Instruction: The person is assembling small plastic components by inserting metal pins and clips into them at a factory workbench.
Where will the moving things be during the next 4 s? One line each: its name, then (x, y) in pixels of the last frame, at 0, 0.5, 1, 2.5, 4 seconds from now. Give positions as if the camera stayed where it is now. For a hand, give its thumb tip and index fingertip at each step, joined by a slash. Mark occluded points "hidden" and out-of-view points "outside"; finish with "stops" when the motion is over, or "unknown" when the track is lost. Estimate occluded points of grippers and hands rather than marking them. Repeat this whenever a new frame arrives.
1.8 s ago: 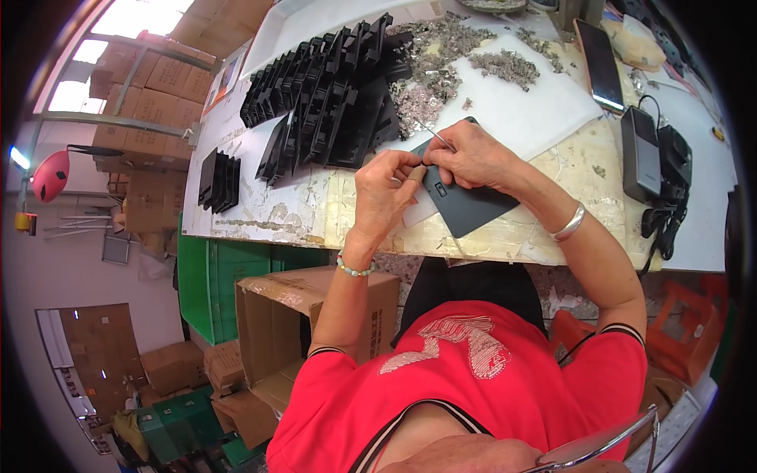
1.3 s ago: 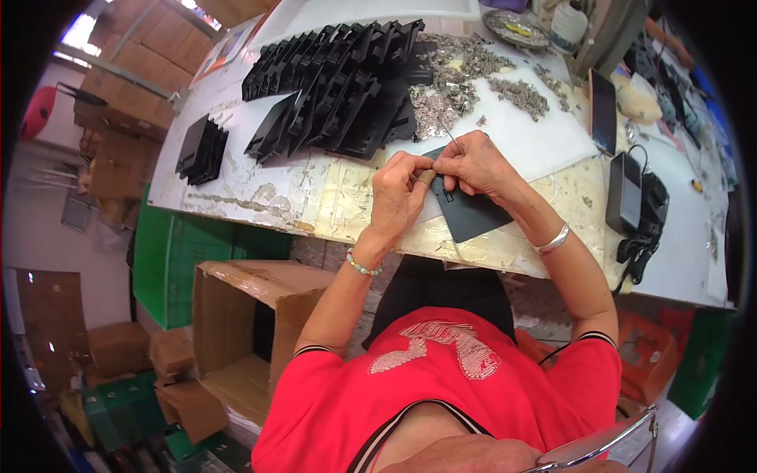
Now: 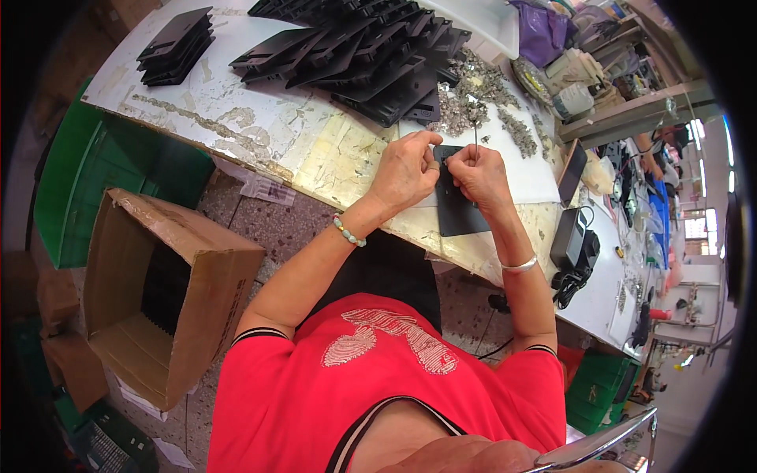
thin metal pick tool: (475, 142) (474, 142) (477, 142) (467, 143) (456, 160)
left hand: (430, 162)/(438, 143) (431, 163)/(437, 143) (431, 163)/(438, 143) (433, 160)/(437, 143) (425, 147)/(426, 144)
right hand: (449, 163)/(453, 167) (448, 165)/(453, 169) (450, 163)/(456, 167) (444, 157)/(453, 159) (467, 171)/(468, 171)

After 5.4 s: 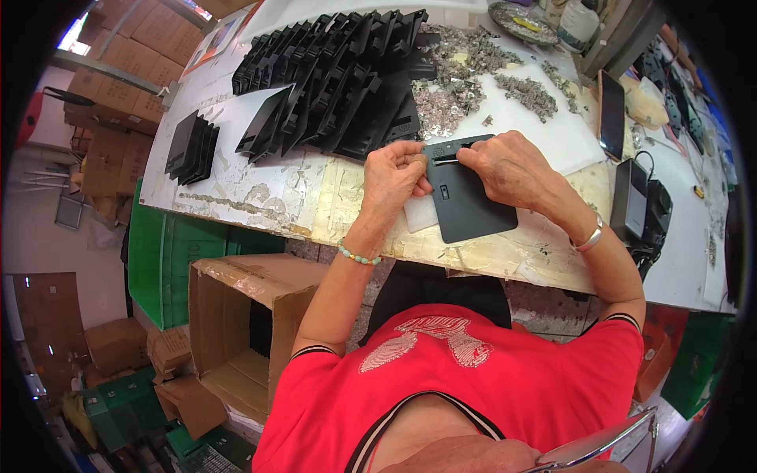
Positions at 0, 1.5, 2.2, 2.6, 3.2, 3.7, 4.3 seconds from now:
thin metal pick tool: (455, 161) (497, 102) (465, 98) (484, 121) (485, 127) (478, 131) (479, 135)
left hand: (427, 156)/(431, 154) (424, 159)/(429, 153) (428, 160)/(430, 153) (428, 151)/(426, 146) (460, 151)/(457, 150) (460, 158)/(457, 155) (440, 151)/(440, 144)
right hand: (483, 168)/(480, 166) (489, 111)/(494, 110) (452, 116)/(457, 121) (466, 128)/(469, 136) (468, 137)/(465, 140) (469, 149)/(469, 146) (475, 148)/(474, 142)

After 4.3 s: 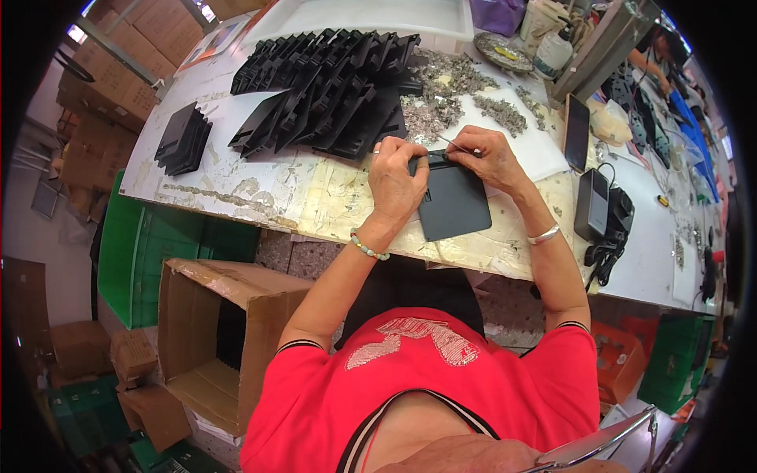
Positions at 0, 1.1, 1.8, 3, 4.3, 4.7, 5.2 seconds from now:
thin metal pick tool: (457, 145) (446, 149) (444, 149) (449, 153) (457, 163) (457, 163) (451, 163)
right hand: (453, 157)/(452, 152) (452, 156)/(453, 153) (453, 157)/(450, 152) (457, 162)/(455, 156) (479, 167)/(477, 166) (478, 169)/(474, 167) (473, 169)/(476, 169)

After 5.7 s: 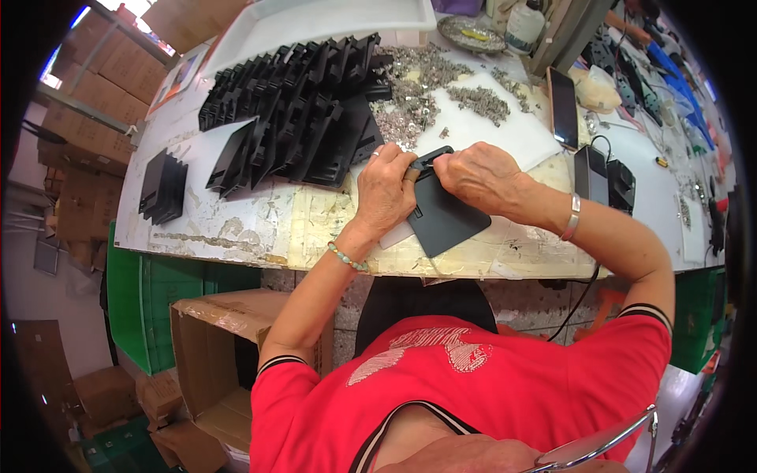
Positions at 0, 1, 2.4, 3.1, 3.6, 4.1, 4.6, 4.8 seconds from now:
thin metal pick tool: (431, 167) (448, 100) (462, 124) (448, 134) (452, 131) (455, 131) (462, 126) (461, 126)
left hand: (412, 173)/(414, 162) (410, 175)/(406, 164) (435, 157)/(436, 151) (435, 160)/(435, 154) (419, 159)/(421, 149) stops
right hand: (457, 174)/(460, 171) (441, 117)/(445, 120) (461, 145)/(454, 145) (448, 155)/(449, 154) (452, 157)/(457, 156) (452, 154)/(459, 155) (452, 153)/(458, 153) (448, 148)/(456, 150)

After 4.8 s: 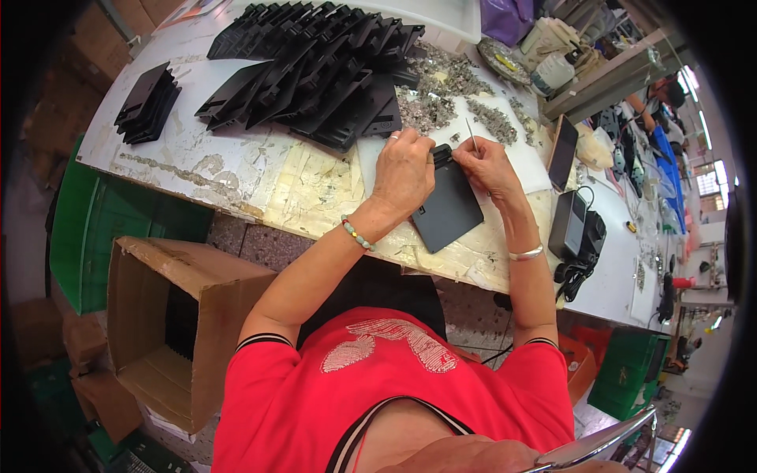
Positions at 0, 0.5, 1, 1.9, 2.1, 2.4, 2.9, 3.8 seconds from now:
thin metal pick tool: (473, 137) (483, 130) (450, 173) (445, 171) stops
left hand: (427, 154)/(431, 147) (427, 161)/(423, 152) (419, 175)/(415, 159) stops
right hand: (454, 153)/(460, 157) (478, 141)/(470, 146) (458, 180)/(460, 181) (460, 184)/(462, 185) (461, 184)/(463, 185) (462, 185)/(462, 186) (461, 187)/(460, 185) (455, 190)/(454, 187)

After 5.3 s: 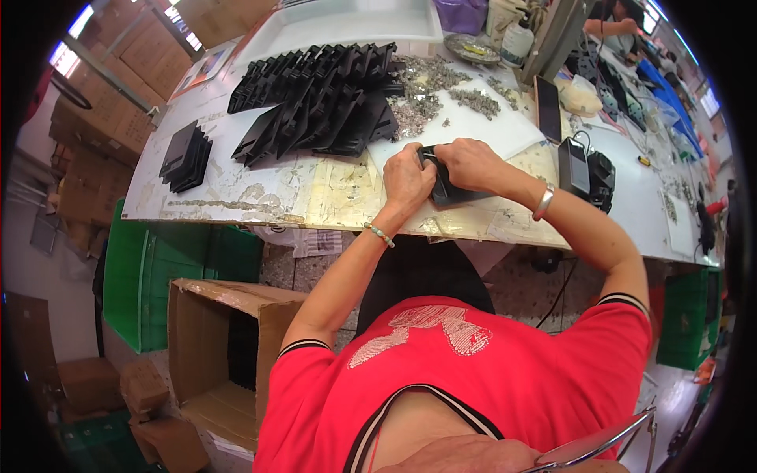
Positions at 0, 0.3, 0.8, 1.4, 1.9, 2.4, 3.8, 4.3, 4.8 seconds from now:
thin metal pick tool: (432, 155) (471, 130) (467, 132) (473, 128) (478, 127) (478, 137) (472, 118) (447, 128) hidden
left hand: (429, 162)/(421, 149) (425, 163)/(419, 149) (423, 166)/(417, 150) (426, 167)/(420, 148) (407, 152)/(412, 144) (423, 142)/(429, 142) (425, 185)/(418, 168) stops
right hand: (448, 163)/(451, 163) (464, 142)/(471, 139) (462, 153)/(469, 146) (466, 151)/(474, 144) (474, 146)/(482, 155) (476, 156)/(486, 161) (452, 106)/(457, 143) (422, 117)/(430, 162) (446, 98)/(453, 137)

